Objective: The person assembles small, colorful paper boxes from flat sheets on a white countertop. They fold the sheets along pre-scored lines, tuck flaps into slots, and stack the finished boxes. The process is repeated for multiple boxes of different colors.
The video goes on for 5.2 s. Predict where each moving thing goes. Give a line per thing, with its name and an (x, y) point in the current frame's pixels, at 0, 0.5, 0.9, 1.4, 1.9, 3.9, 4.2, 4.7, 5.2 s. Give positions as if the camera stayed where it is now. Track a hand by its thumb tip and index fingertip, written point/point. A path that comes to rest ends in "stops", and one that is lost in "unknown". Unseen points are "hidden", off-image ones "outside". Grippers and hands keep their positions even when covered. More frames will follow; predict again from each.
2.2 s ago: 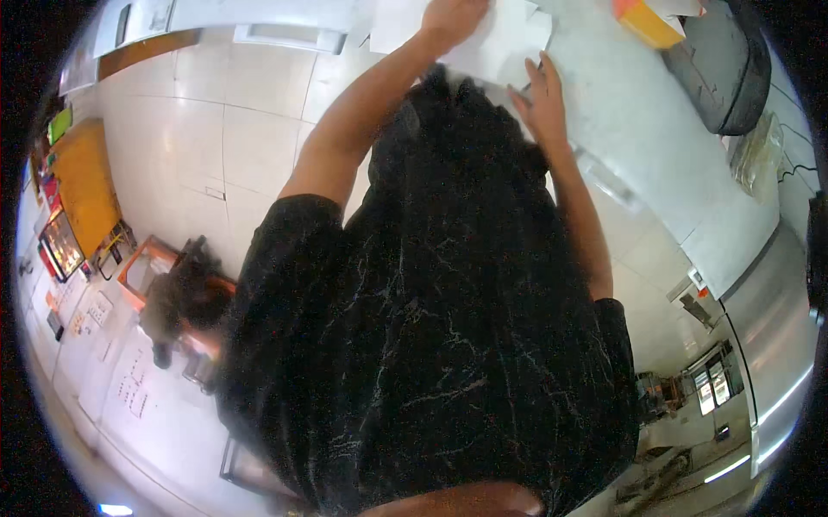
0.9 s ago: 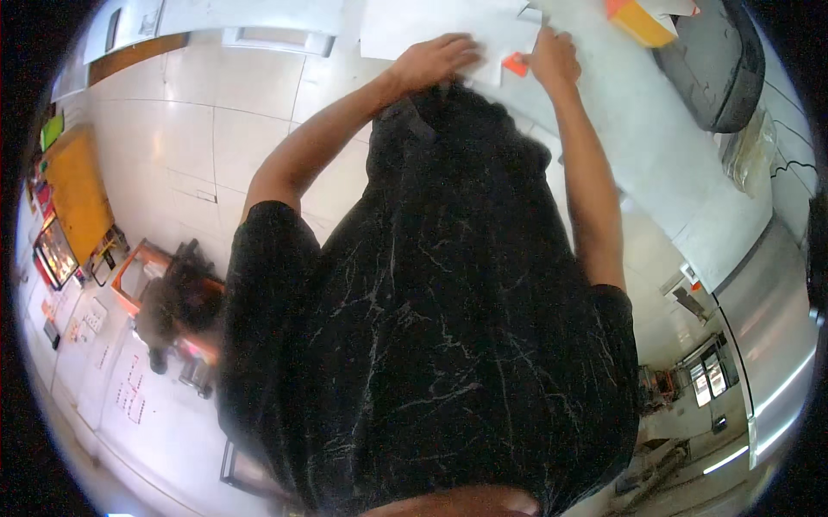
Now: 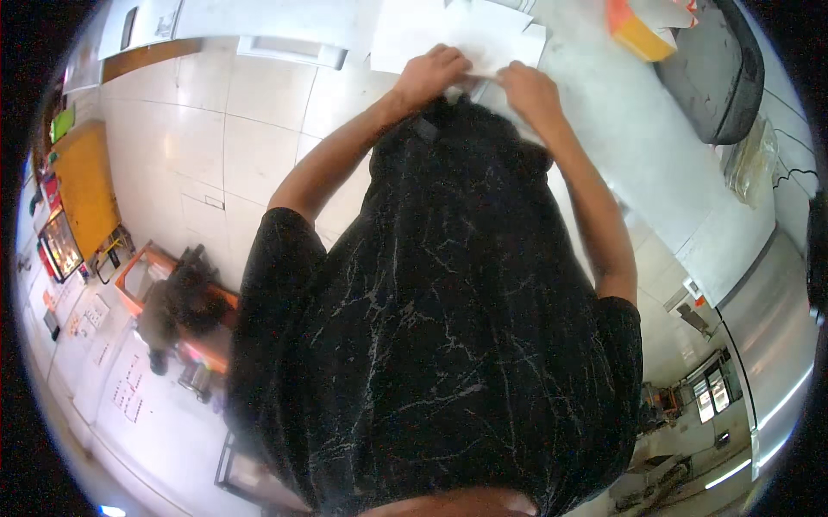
left hand: (462, 78)/(466, 65) (477, 56)/(462, 43) (483, 46)/(462, 16) (472, 82)/(486, 66) (469, 88)/(497, 70) (429, 77)/(455, 50) (428, 85)/(455, 55) (431, 81)/(446, 36) (421, 68)/(441, 43)
right hand: (502, 79)/(504, 80) (500, 61)/(523, 59) (500, 52)/(528, 41) (472, 15)/outside (475, 9)/outside (460, 72)/(463, 69) (458, 64)/(461, 57) (463, 46)/(465, 26) (443, 70)/(454, 65)

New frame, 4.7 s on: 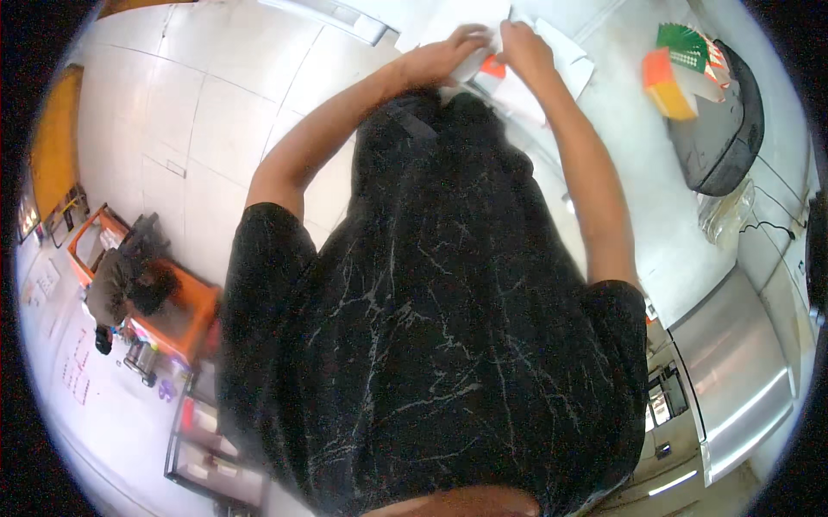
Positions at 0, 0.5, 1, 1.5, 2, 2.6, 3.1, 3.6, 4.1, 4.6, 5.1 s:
left hand: (457, 81)/(489, 41) (451, 64)/(482, 46) (451, 65)/(483, 48) (447, 67)/(480, 51) (448, 74)/(469, 54) (469, 56)/(463, 4) (444, 21)/(468, 3) outside (416, 30)/(403, 33) (420, 29)/(400, 32) (443, 43)/(391, 27)
right hand: (497, 53)/(506, 35) (478, 74)/(488, 71) (482, 12)/(491, 1) (485, 20)/(483, 11) (467, 46)/(473, 14) (463, 49)/(475, 14) (436, 82)/(453, 44) (448, 76)/(450, 70) (457, 66)/(456, 64) (459, 45)/(480, 25) (462, 40)/(490, 17)

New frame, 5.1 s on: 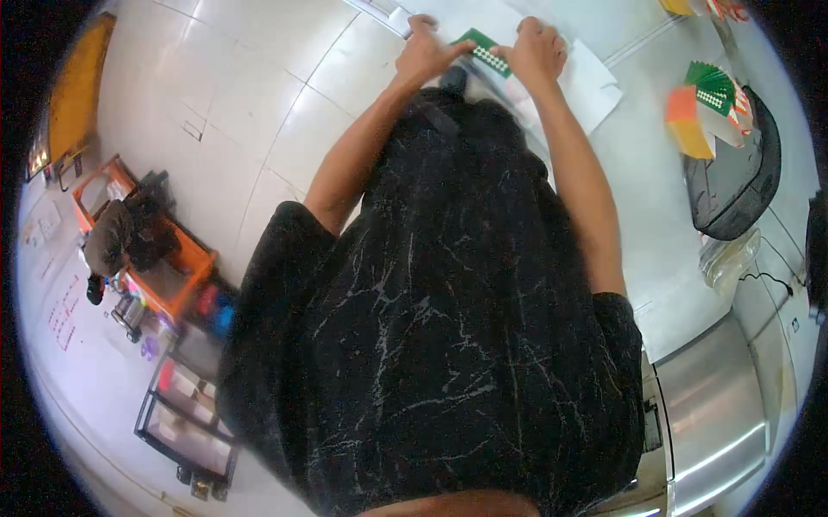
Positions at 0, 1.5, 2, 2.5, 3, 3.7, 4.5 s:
white paper box blank with orange and green print: (533, 75) (527, 55) (533, 52) (534, 58) (524, 64) (532, 67) (535, 62)
left hand: (475, 47)/(427, 23) (475, 40)/(459, 25) (479, 45)/(460, 30) (479, 46)/(459, 28) (479, 49)/(466, 37) (472, 35)/(459, 34) (479, 9)/(478, 3)
right hand: (495, 48)/(526, 29) outside (496, 1)/outside (474, 41)/outside (488, 15)/outside (510, 3)/outside (503, 5)/outside

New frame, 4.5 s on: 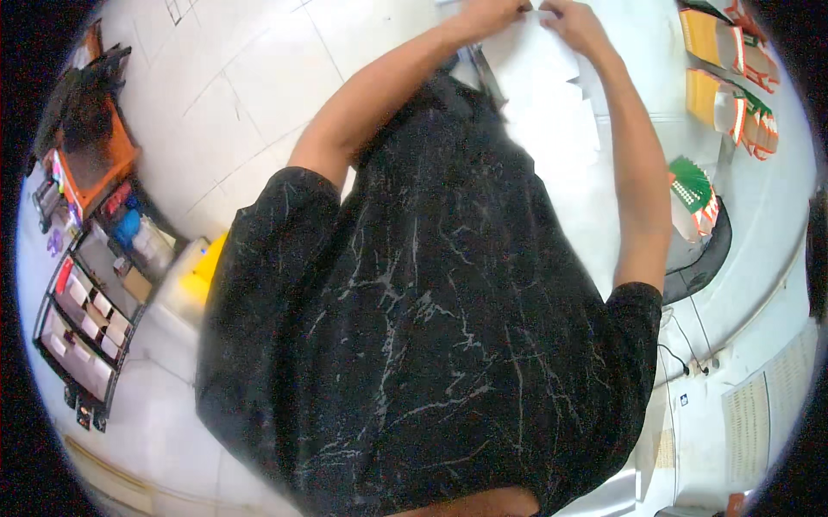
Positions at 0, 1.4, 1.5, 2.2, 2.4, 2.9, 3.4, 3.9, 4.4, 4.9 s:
white paper box blank with orange and green print: (543, 84) (532, 95) (532, 88) (577, 41) (512, 30) (496, 34) (492, 36) (487, 35) (496, 43) (498, 44)
left hand: (522, 15)/(525, 9) (509, 35)/(523, 27) (509, 28)/(522, 15) (589, 24)/(574, 2) (571, 16)/(576, 5) (558, 67)/(568, 65) (557, 66)/(568, 63) (554, 67)/(569, 62) (567, 63)/(576, 55) (572, 61)/(579, 53)
right hand: (547, 23)/(549, 15) (539, 54)/(533, 30) (532, 42)/(535, 23) (662, 60)/(667, 63) (574, 82)/(581, 74) (569, 87)/(574, 82) (568, 86)/(575, 85) (538, 102)/(558, 87) (571, 104)/(594, 100) (577, 86)/(580, 85)

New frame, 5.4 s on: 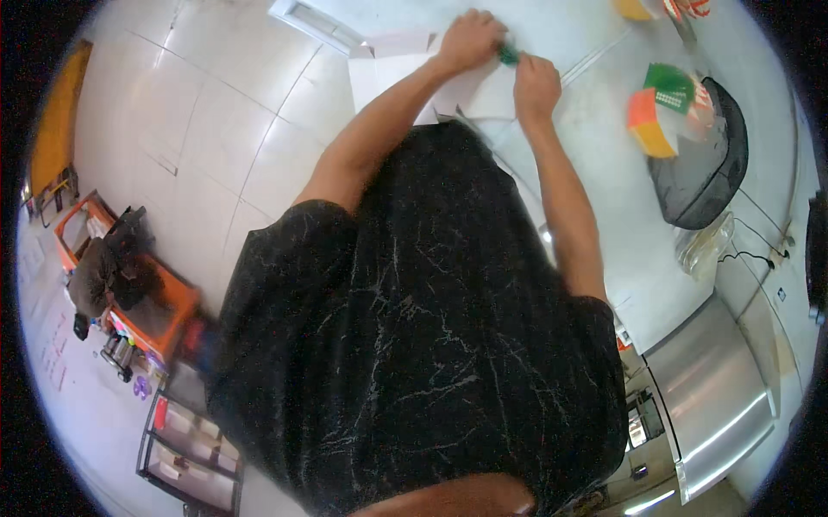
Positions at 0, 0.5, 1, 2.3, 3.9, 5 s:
white paper box blank with orange and green print: (437, 78) (434, 82) (442, 74) (502, 85) (570, 66) (527, 85)
left hand: (497, 45)/(502, 30) (496, 43)/(501, 32) (501, 37)/(501, 25) (435, 11)/(426, 9) (533, 89)/(542, 90) (512, 132)/(517, 114)
right hand: (522, 66)/(522, 56) (481, 85)/(520, 58) (519, 62)/(544, 46) (532, 138)/(574, 117) (594, 85)/(569, 80) (542, 135)/(543, 117)

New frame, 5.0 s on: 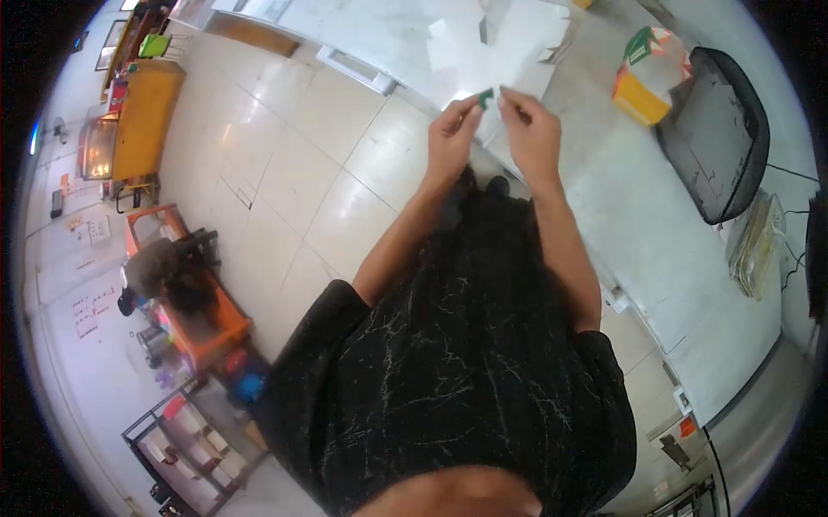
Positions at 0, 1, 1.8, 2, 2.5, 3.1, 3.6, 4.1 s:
white paper box blank with orange and green print: (476, 65) (477, 54) (467, 58) (491, 64) (450, 104) (451, 116) (446, 124) (445, 129)
left hand: (479, 110)/(483, 96) (489, 111)/(486, 90) (463, 114)/(472, 108) (483, 137)/(486, 124) (448, 84)/(464, 95) (468, 112)/(475, 107) (483, 123)/(476, 112) (478, 118)/(477, 105)
right hand: (501, 102)/(501, 90) (498, 101)/(501, 88) (469, 134)/(478, 110) (481, 96)/(502, 71) (498, 125)/(489, 106) (511, 111)/(514, 110) (504, 114)/(505, 111) (498, 118)/(499, 111)

